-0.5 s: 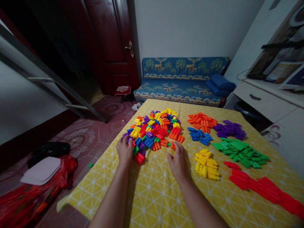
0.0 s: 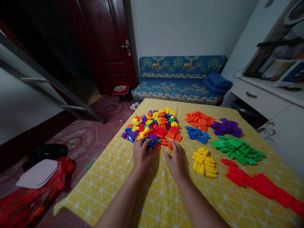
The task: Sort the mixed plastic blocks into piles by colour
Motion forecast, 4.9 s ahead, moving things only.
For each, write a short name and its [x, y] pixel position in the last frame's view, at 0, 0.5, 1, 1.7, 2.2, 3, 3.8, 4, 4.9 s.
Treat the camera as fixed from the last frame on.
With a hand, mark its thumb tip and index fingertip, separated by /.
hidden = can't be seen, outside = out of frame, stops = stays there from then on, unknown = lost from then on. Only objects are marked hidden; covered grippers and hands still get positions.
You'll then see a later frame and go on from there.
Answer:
blue block: hidden hidden [165, 139] [181, 146] [171, 146] [183, 139] [193, 139] [193, 139] hidden
blue block: hidden hidden [158, 140] [157, 142] [161, 141] [161, 143] [161, 139] [164, 142] hidden
blue block: hidden hidden [157, 134] [156, 136] [156, 137] [156, 135] [154, 134] [157, 135] [165, 141]
green block: hidden hidden [151, 140] [151, 143] [155, 145] [153, 144] [153, 143] [154, 143] [155, 145]
left hand: [151, 147]/[153, 140] [158, 146]/[160, 133] [164, 143]/[159, 132] [164, 144]/[159, 135] [155, 143]/[156, 131] [158, 139]/[157, 136] [157, 140]/[154, 135] [159, 141]/[156, 134] [166, 143]/[165, 142]
right hand: [169, 152]/[171, 141] [169, 152]/[171, 141] [170, 149]/[174, 139] [182, 146]/[181, 146] [174, 146]/[175, 143] [183, 145]/[188, 138] [182, 141]/[188, 137] [178, 142]/[181, 136] unknown

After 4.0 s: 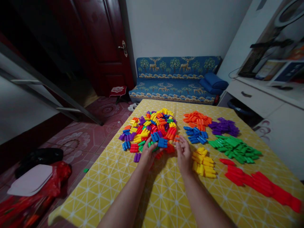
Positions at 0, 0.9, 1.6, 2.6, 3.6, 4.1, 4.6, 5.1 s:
blue block: [155, 137] [164, 142] [168, 144] [205, 133] hidden hidden hidden hidden
green block: [153, 146] [154, 147] [157, 149] [158, 145] hidden [260, 163] [259, 165] [259, 165]
left hand: [158, 142]/[155, 136] [164, 145]/[163, 143] [167, 147]/[167, 147] [163, 145]/[161, 141] [164, 145]/[169, 144] [164, 144]/[168, 145] [144, 141]/[144, 136] [164, 151]/[166, 142]

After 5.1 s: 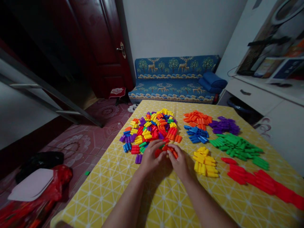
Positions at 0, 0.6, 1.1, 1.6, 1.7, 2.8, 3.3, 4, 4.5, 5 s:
orange block: [163, 153] [168, 151] [174, 147] [195, 117] [195, 117] hidden hidden hidden hidden hidden
orange block: hidden hidden [170, 162] [170, 162] [170, 162] [170, 162] [169, 163] [187, 122] hidden hidden
small green block: [165, 148] [157, 172] [157, 172] [157, 172] [157, 172] [213, 137] [211, 134] stops
left hand: [166, 151]/[167, 143] [164, 153]/[166, 150] [161, 153]/[165, 148] [162, 151]/[166, 149] [162, 151]/[166, 149] [158, 146]/[159, 144] [158, 146]/[159, 144] [158, 146]/[160, 144] [158, 146]/[160, 144] [141, 134]/[140, 131]
right hand: [171, 151]/[168, 146] [170, 152]/[167, 147] [174, 149]/[175, 144] [190, 119]/[193, 116] [190, 119]/[194, 116] [213, 139]/[213, 137] [172, 166]/[167, 155] [184, 125]/[185, 121] [171, 147]/[172, 141] [171, 151]/[169, 148]

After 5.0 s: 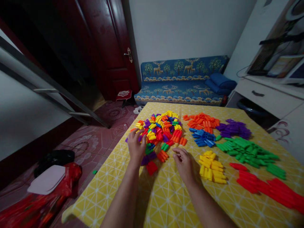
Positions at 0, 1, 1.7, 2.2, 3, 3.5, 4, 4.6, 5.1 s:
red block: hidden hidden hidden hidden hidden [174, 147] [180, 150] [181, 148] [201, 152]
left hand: [145, 135]/[144, 132] [170, 144]/[169, 139] [179, 140]/[180, 135] [171, 145]/[170, 153] [174, 148]/[172, 136] [171, 152]/[176, 138] [164, 148]/[171, 138] [172, 151]/[169, 139] [173, 149]/[171, 138]
right hand: [175, 154]/[173, 150] [176, 152]/[180, 144] [180, 152]/[183, 143] [181, 150]/[180, 151] [178, 151]/[183, 142] [176, 154]/[178, 141] [178, 152]/[180, 142] [179, 150]/[181, 145] [200, 155]/[201, 151]

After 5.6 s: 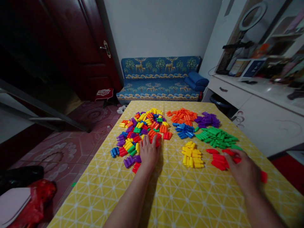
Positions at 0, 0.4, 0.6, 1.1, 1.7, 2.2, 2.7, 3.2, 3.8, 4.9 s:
red block: [166, 136] [166, 136] [166, 136] [163, 141] [210, 149] [210, 151] stops
orange block: hidden hidden hidden hidden [167, 148] [167, 148] [165, 153] [183, 114] hidden hidden
orange block: hidden hidden hidden [163, 129] [163, 129] [163, 129] [163, 129] [163, 129] [163, 137] [184, 116]
right hand: [222, 152]/[226, 150] [216, 150]/[214, 148] [184, 147]/[181, 141] [164, 143]/[161, 138] [206, 147]/[205, 145] [177, 153]/[172, 145] [165, 153]/[162, 150] [179, 116]/[181, 112] [164, 141]/[162, 136] [182, 118]/[182, 114]

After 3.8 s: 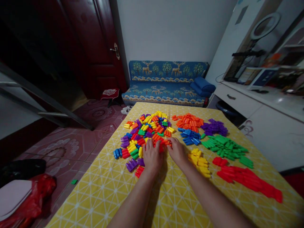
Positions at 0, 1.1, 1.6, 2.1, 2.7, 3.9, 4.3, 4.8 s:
orange block: [168, 142] [192, 122] hidden hidden hidden hidden hidden hidden
bunch of red blocks: [161, 146] [161, 146] [160, 146] [168, 148] [170, 148] [241, 166] hidden hidden
left hand: [160, 150]/[160, 142] [160, 150]/[160, 142] [159, 151]/[160, 140] [162, 152]/[161, 141] [170, 153]/[168, 144] [174, 153]/[174, 150] stops
right hand: [169, 146]/[167, 141] [189, 124]/[189, 120] [163, 151]/[164, 144] [168, 151]/[167, 152] [170, 151]/[168, 148] [242, 167]/[236, 161] [213, 165]/[213, 157] [213, 165]/[209, 157]

